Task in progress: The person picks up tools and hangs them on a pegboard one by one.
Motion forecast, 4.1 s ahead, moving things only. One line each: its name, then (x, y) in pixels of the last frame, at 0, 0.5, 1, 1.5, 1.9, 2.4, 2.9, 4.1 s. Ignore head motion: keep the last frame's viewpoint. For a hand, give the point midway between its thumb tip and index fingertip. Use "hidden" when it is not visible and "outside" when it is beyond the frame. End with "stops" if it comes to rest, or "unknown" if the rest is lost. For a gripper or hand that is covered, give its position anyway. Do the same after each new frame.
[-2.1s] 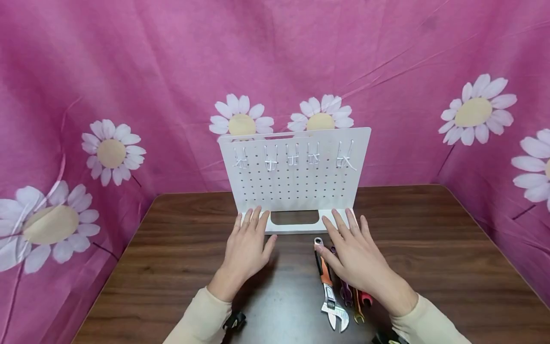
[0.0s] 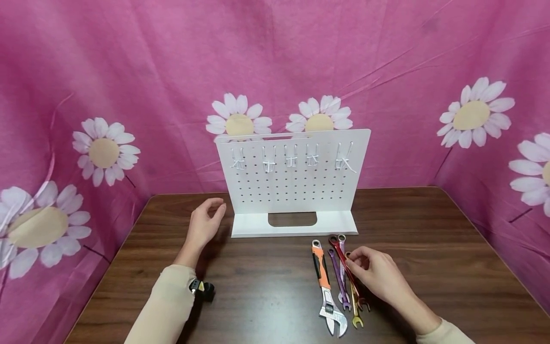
red combination wrench: (350, 271) (348, 271) (347, 270) (349, 272) (353, 274) (354, 269) (348, 257) (301, 236)
left hand: (227, 204) (233, 199) (236, 193) stops
right hand: (355, 265) (353, 266) (352, 269) (354, 272) (357, 271) (358, 264) (351, 252) (306, 232)

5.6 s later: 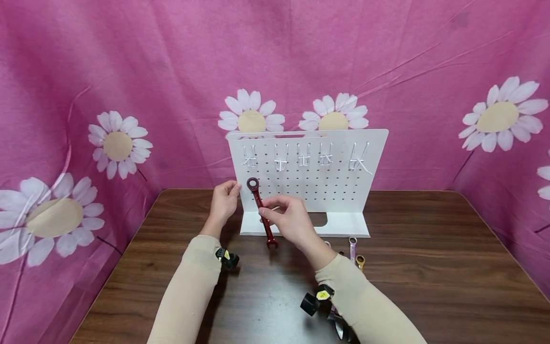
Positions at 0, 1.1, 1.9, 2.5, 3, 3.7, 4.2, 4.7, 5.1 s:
red combination wrench: (262, 213) (251, 198) (254, 187) (252, 182) stops
right hand: (264, 210) (253, 192) (256, 185) (262, 186) (279, 197) (303, 210) (324, 217) (343, 228) (351, 238)

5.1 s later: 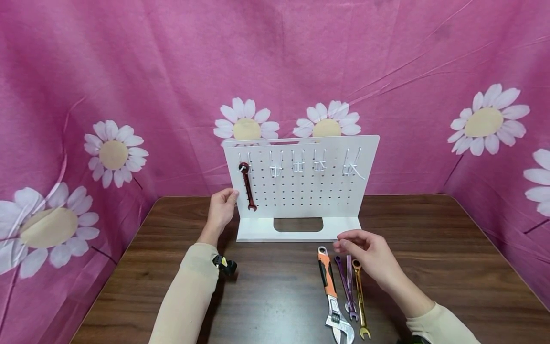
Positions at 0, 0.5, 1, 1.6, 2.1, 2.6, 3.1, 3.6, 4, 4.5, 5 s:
gold combination wrench: (361, 298) (361, 298) (361, 298) (361, 298) (360, 298) (365, 297) (368, 295) (366, 287) (360, 277) (347, 262) (333, 245)
right hand: (346, 241) (354, 256) (363, 271) (369, 286) (365, 291) (367, 291) (367, 286) (367, 278) (359, 265) (347, 250) (334, 235)

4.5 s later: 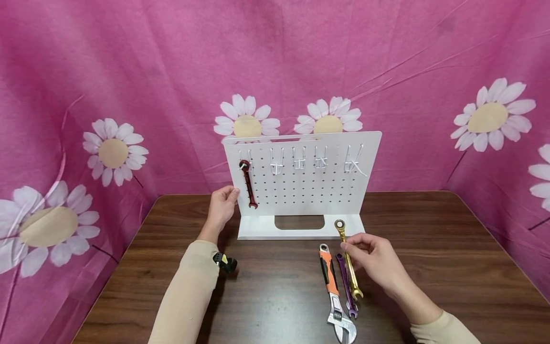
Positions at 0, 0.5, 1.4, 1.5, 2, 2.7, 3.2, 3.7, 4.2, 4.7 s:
gold combination wrench: (349, 260) (334, 243) (313, 227) (310, 224) (296, 215) (282, 208) (281, 205) (280, 194) (279, 189) (277, 185)
right hand: (349, 248) (336, 233) (315, 217) (313, 215) (298, 206) (283, 199) (282, 197) (282, 188) (282, 185) (289, 195)

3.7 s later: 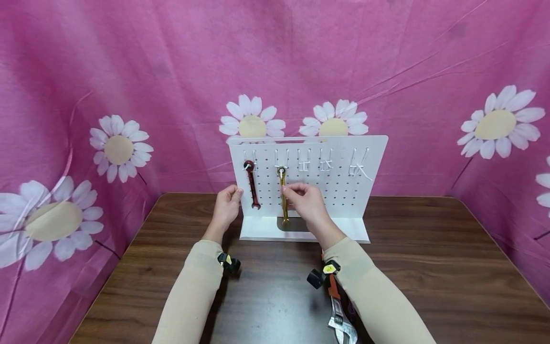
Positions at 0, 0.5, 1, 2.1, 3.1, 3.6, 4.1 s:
right hand: (286, 190) (286, 186) (293, 196) (312, 214) (345, 238) (352, 249) (357, 262)

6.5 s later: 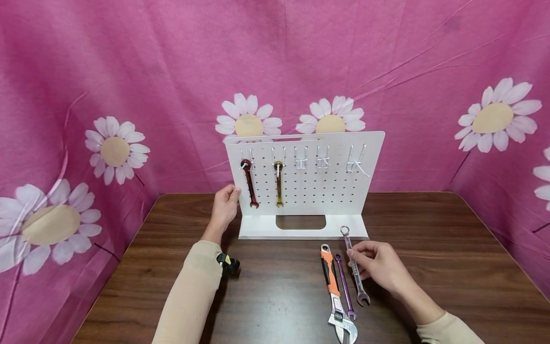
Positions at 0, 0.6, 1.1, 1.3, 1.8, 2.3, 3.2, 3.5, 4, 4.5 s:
silver combination wrench: (354, 266) (350, 247) (340, 233) (337, 229) (325, 220) (313, 208) (305, 197) (304, 190) (302, 185) (300, 181)
right hand: (355, 259) (352, 237) (343, 223) (339, 220) (328, 211) (316, 202) (309, 190) (308, 186) (308, 184) (313, 189)

